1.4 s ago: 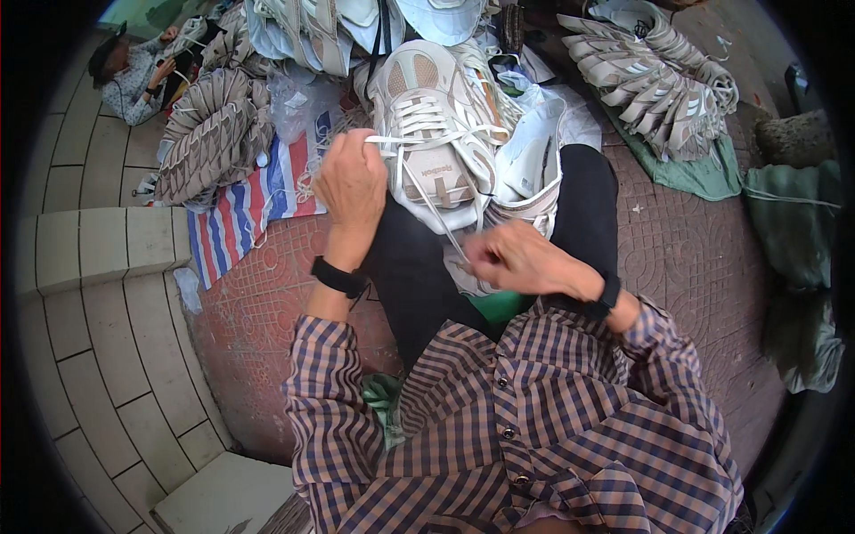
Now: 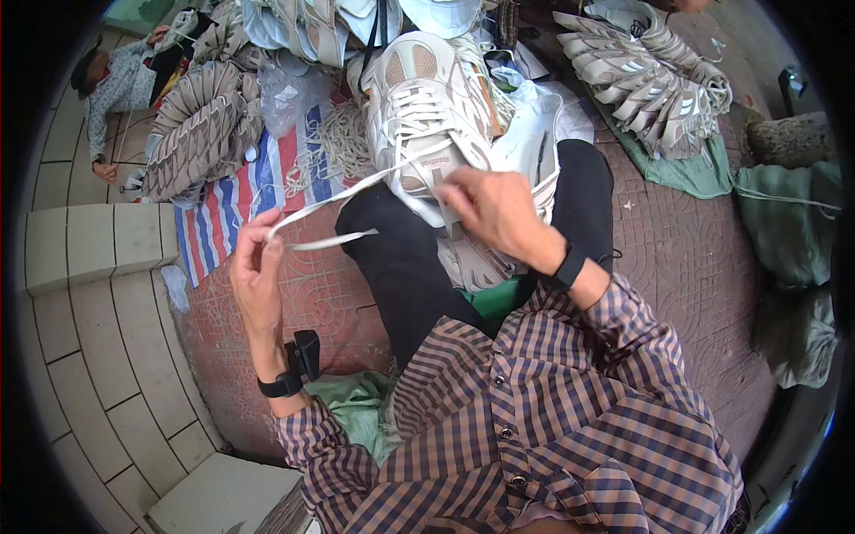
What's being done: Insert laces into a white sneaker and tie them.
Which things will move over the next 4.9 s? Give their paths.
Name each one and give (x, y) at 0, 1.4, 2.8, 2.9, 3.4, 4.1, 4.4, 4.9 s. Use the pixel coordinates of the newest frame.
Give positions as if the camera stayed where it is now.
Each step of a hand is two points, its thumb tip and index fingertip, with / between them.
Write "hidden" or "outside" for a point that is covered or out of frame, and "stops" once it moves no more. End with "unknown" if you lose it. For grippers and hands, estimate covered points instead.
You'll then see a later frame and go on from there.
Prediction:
white shoelace: (407, 150) (420, 132) (417, 130) (422, 128) (426, 123) (412, 118) (418, 126) (417, 140)
left hand: (273, 238)/(269, 228) (375, 166)/(371, 169) (398, 194)/(401, 188) (409, 211)/(411, 208) (402, 149)/(405, 132) (423, 187)/(421, 172) (470, 173)/(466, 166) (383, 177)/(366, 170)
right hand: (446, 192)/(459, 188) (478, 147)/(473, 139) (482, 290)/(478, 284) (478, 273)/(473, 270) (402, 177)/(406, 191) (448, 144)/(435, 128) (483, 149)/(478, 137) (435, 179)/(444, 176)

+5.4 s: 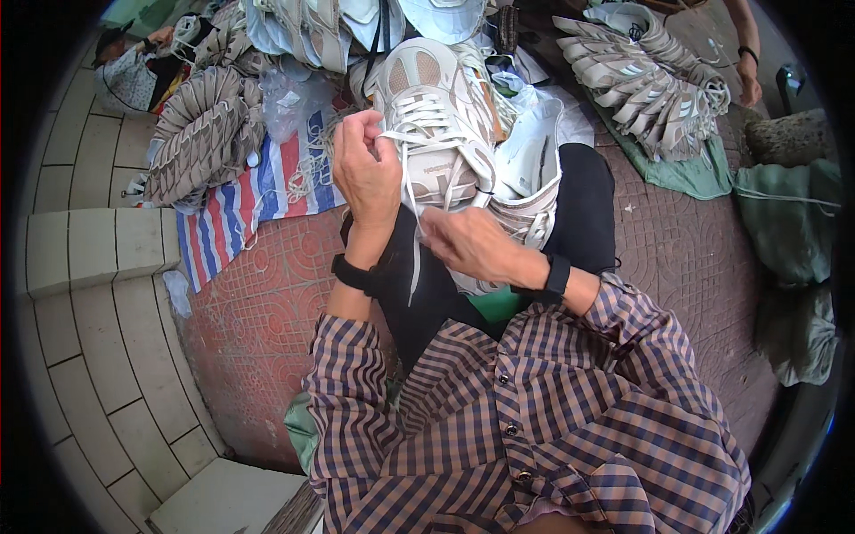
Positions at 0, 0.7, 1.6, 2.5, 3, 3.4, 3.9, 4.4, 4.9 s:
white and beige sneaker upper: (430, 131) (430, 131) (415, 117) hidden hidden hidden hidden hidden hidden
white and beige sneaker upper: (529, 155) (546, 154) (549, 110) (414, 131) (414, 123) (423, 130) stops
left hand: (381, 136)/(368, 115) (413, 208)/(386, 192) (515, 144)/(509, 120) (393, 202)/(366, 176) (375, 177)/(359, 169) (394, 187)/(375, 180) (387, 170)/(368, 145) (391, 201)/(362, 170) (387, 211)/(355, 175)
right hand: (435, 233)/(436, 220) (527, 224)/(521, 218) (531, 193)/(511, 167) (469, 162)/(486, 169) (476, 140)/(496, 147) (476, 164)/(498, 171) (470, 147)/(488, 155) (484, 55)/(485, 55) (468, 55)/(471, 49)

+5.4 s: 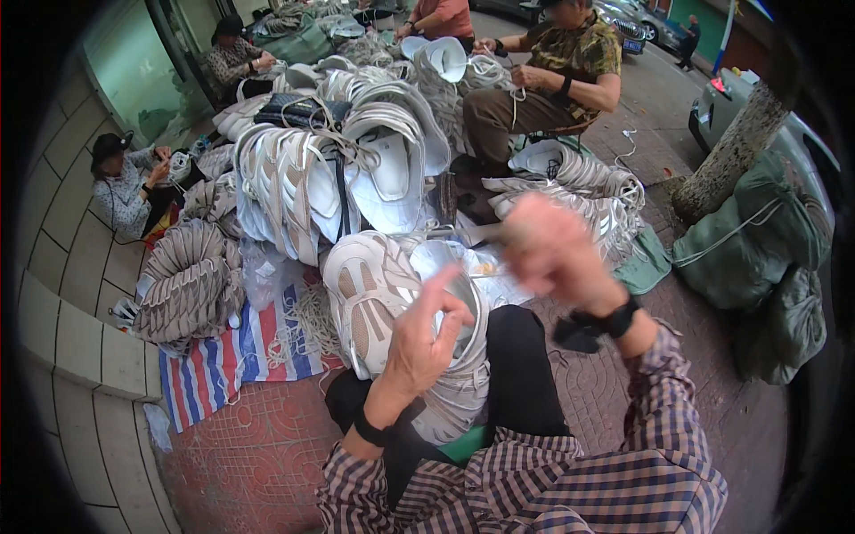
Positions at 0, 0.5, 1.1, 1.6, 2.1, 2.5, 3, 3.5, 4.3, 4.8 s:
white and beige sneaker upper: (374, 302) (374, 302) (374, 302) (374, 302) (374, 302) (375, 315) stops
white shoelace: (478, 236) (670, 254) (442, 407) (558, 446) (471, 504) (472, 457) (467, 453) stops
left hand: (455, 325)/(446, 275) (482, 358)/(496, 349) (171, 506)/(162, 488) (256, 406)/(242, 397) outside (345, 367)/(348, 361) (354, 338)/(353, 335) (359, 340)/(359, 335) (365, 346)/(362, 344) (359, 323)/(368, 335)
right hand: (532, 224)/(519, 239) (817, 178)/(818, 179) (688, 213)/(682, 208) (677, 246)/(675, 240) (559, 282)/(554, 277) (396, 292)/(398, 290) (393, 290)/(390, 287) (381, 293)/(383, 294) (383, 293)/(371, 285) (400, 326)/(391, 324)

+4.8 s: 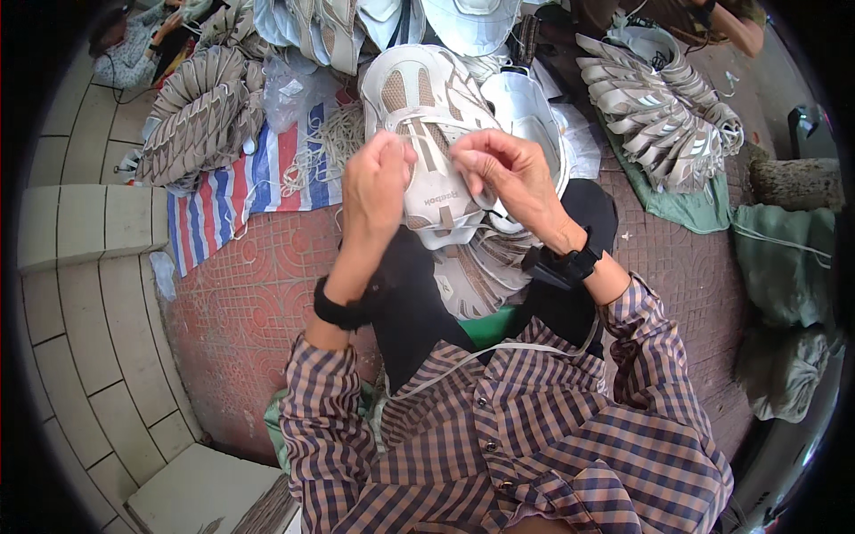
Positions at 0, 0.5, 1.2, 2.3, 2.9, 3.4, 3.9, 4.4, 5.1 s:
white shoelace: (505, 346) (509, 342) (504, 342) (416, 78) (414, 119) (410, 121) (414, 120) (410, 123) (417, 117)
left hand: (405, 148)/(414, 166) (411, 141)/(400, 141) (391, 90)/(389, 94) unknown
right hand: (462, 163)/(449, 157) (466, 152)/(451, 153) (477, 155)/(464, 153) (819, 258)/(816, 243) (448, 115)/(458, 131) (441, 115)/(453, 112) (443, 105)/(449, 109) (438, 118)/(452, 118) (451, 109)/(458, 113)

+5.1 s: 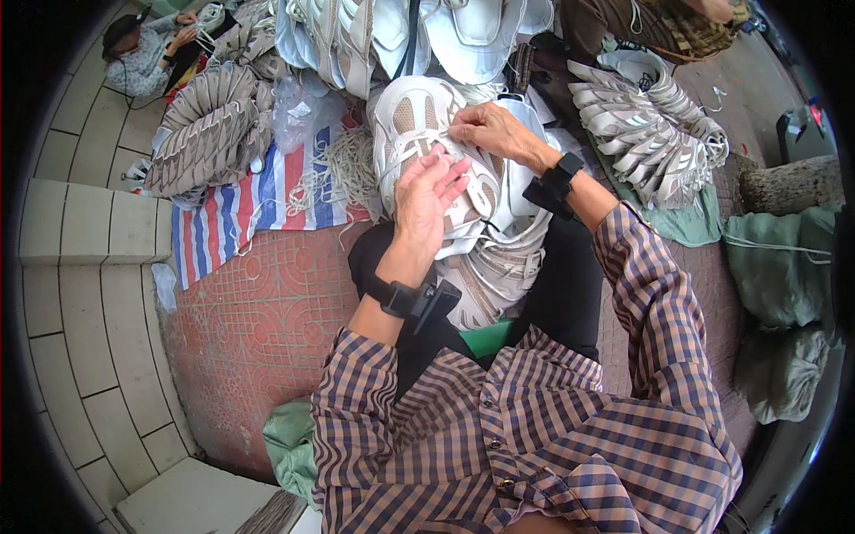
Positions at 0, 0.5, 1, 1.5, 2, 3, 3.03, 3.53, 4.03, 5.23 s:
white shoelace: (422, 139) (411, 141) (392, 147) (414, 121) (439, 137) (445, 143) (446, 142) (428, 135) (437, 146) (441, 137)
left hand: (445, 161)/(443, 155) (444, 166)/(443, 161) (381, 164)/(376, 162) (403, 144)/(403, 138) (392, 170)/(390, 139) (383, 160)/(396, 145) (385, 160)/(397, 144) (399, 169)/(416, 145) (431, 172)/(428, 163) (423, 140)/(427, 133)
right hand: (452, 132)/(459, 136) (443, 140)/(445, 136) (414, 142)/(416, 137) (423, 120)/(428, 128) (424, 208)/(417, 186) (410, 168)/(424, 170) (412, 167)/(424, 169) (462, 159)/(450, 124) (472, 154)/(453, 138) (462, 120)/(452, 121)

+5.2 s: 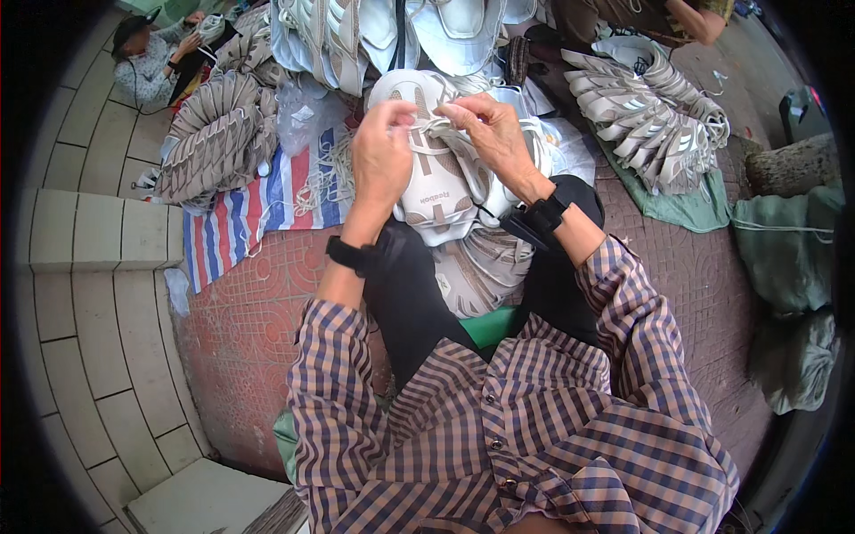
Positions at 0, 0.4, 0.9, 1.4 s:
white shoelace: (430, 128) (412, 125) (414, 123) (429, 135)
left hand: (413, 132)/(416, 125) (394, 113)/(397, 108) (401, 113)/(404, 113) (435, 203)/(440, 187)
right hand: (449, 110)/(441, 112) (432, 117)/(424, 122) (426, 133)/(423, 109) (449, 202)/(444, 199)

